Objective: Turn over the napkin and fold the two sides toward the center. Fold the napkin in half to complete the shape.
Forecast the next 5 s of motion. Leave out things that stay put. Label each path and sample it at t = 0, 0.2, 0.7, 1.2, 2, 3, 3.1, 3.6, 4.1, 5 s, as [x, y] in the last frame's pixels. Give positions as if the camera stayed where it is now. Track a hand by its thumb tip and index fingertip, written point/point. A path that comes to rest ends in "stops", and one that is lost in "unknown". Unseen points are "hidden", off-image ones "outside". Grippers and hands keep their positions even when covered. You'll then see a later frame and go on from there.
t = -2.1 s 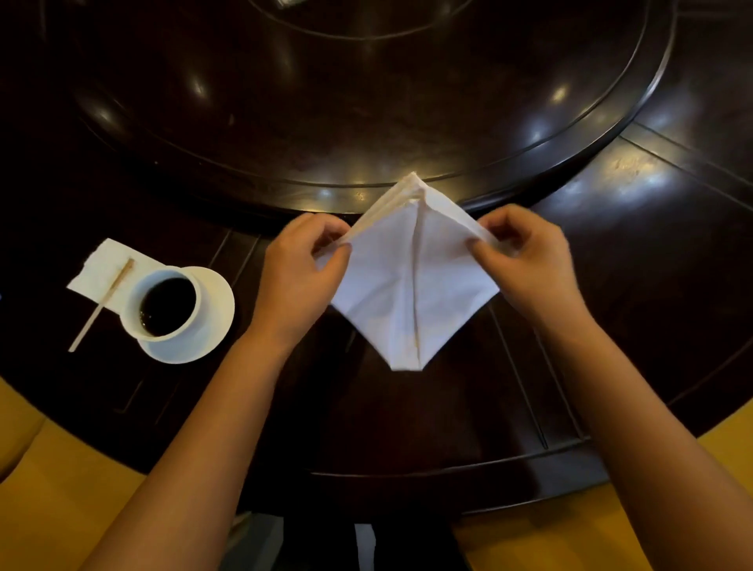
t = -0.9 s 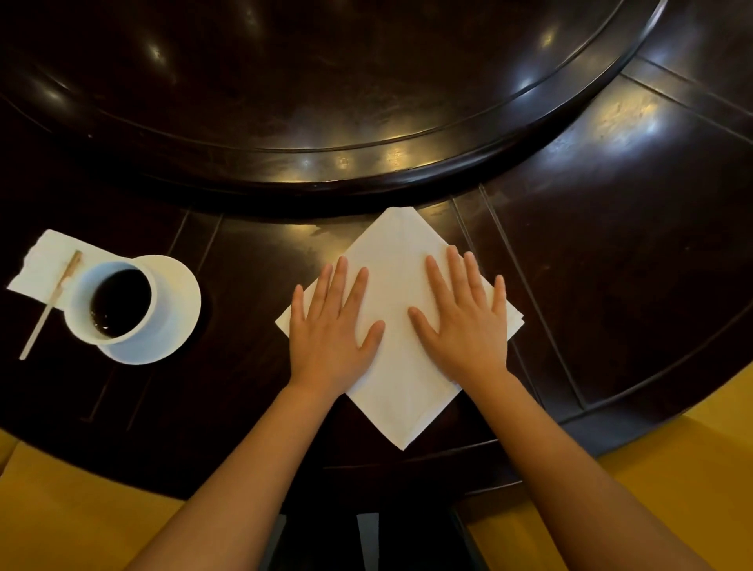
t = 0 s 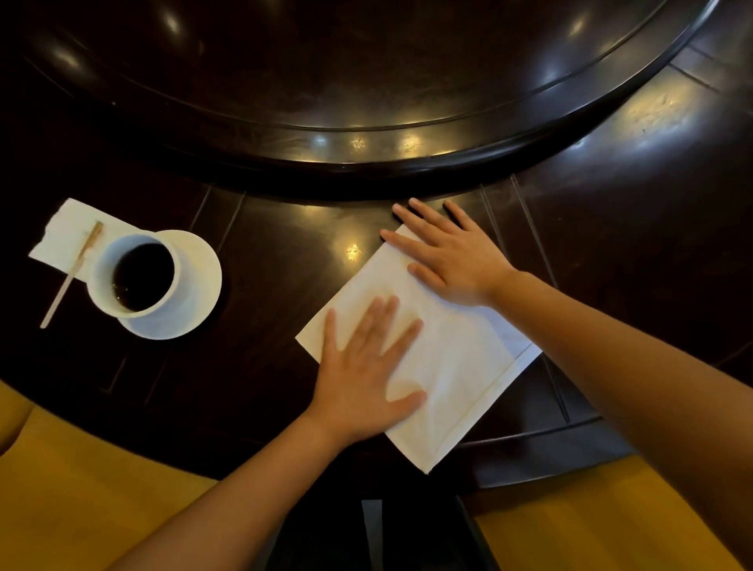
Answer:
white cloth napkin: [421, 341] [420, 340] [419, 340] [423, 338] [424, 336] [423, 288] stops
left hand: [421, 385]/[414, 313] [426, 459]/[455, 413] [394, 461]/[425, 396] [396, 418]/[407, 389] [385, 394]/[393, 384] [375, 269]/[375, 257] [374, 268]/[373, 258] [370, 269]/[370, 260] [429, 273]/[432, 224] [390, 277]/[384, 227]
right hand: [408, 262]/[386, 227] [408, 263]/[386, 227] [434, 354]/[415, 293] [462, 435]/[452, 395] [475, 396]/[468, 392] [460, 289]/[459, 273] [469, 287]/[467, 275] [472, 264]/[478, 266] [472, 266]/[480, 240] [406, 287]/[412, 241]

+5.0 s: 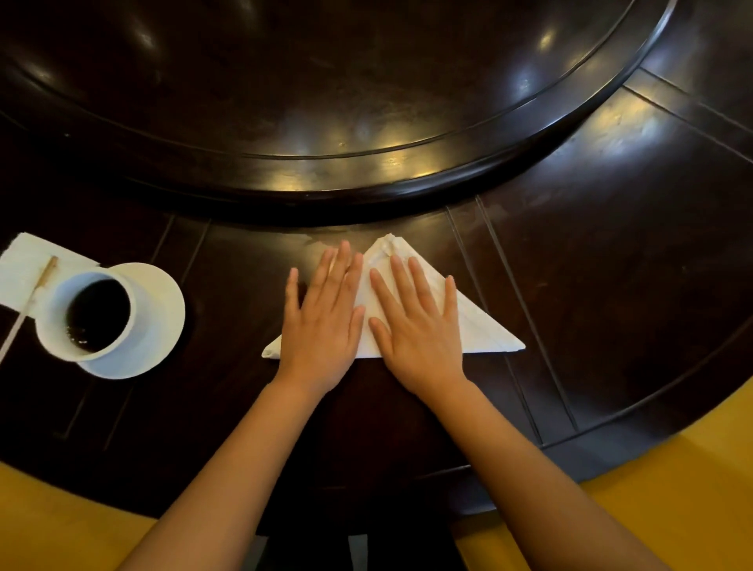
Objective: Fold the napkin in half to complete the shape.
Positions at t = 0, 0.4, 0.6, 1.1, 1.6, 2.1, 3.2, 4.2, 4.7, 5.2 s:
white cloth napkin: [393, 311] [387, 314] [381, 324] [388, 342] [388, 338] [386, 346] [366, 368] stops
left hand: [358, 304]/[350, 254] [334, 370]/[313, 318] [354, 428]/[324, 376] [372, 370]/[368, 315] [368, 367]/[376, 318] [327, 315]/[354, 296] [327, 300]/[324, 290] [323, 290]/[322, 286] [385, 357]/[363, 310] [359, 430]/[361, 380]
right hand: [376, 313]/[380, 266] [371, 321]/[360, 274] [369, 337]/[345, 296] [406, 304]/[389, 257] [450, 278]/[448, 266] [444, 283]/[442, 264] [352, 444]/[344, 440] [341, 442]/[356, 346] [397, 387]/[401, 337] [391, 410]/[399, 353]

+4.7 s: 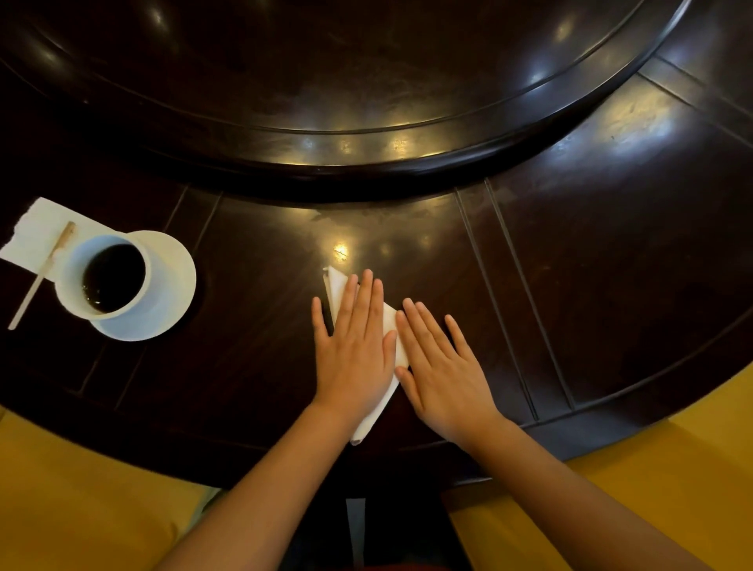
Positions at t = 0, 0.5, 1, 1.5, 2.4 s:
white cloth napkin: [367, 351] [368, 347] [355, 351] [307, 334] [243, 310]
left hand: [389, 331]/[369, 286] [361, 400]/[364, 353] [384, 429]/[371, 376] [334, 404]/[323, 356] [280, 371]/[268, 331]
right hand: [399, 360]/[405, 313] [392, 382]/[402, 328] [380, 360]/[351, 322] [330, 345]/[302, 304] [269, 317]/[241, 281]

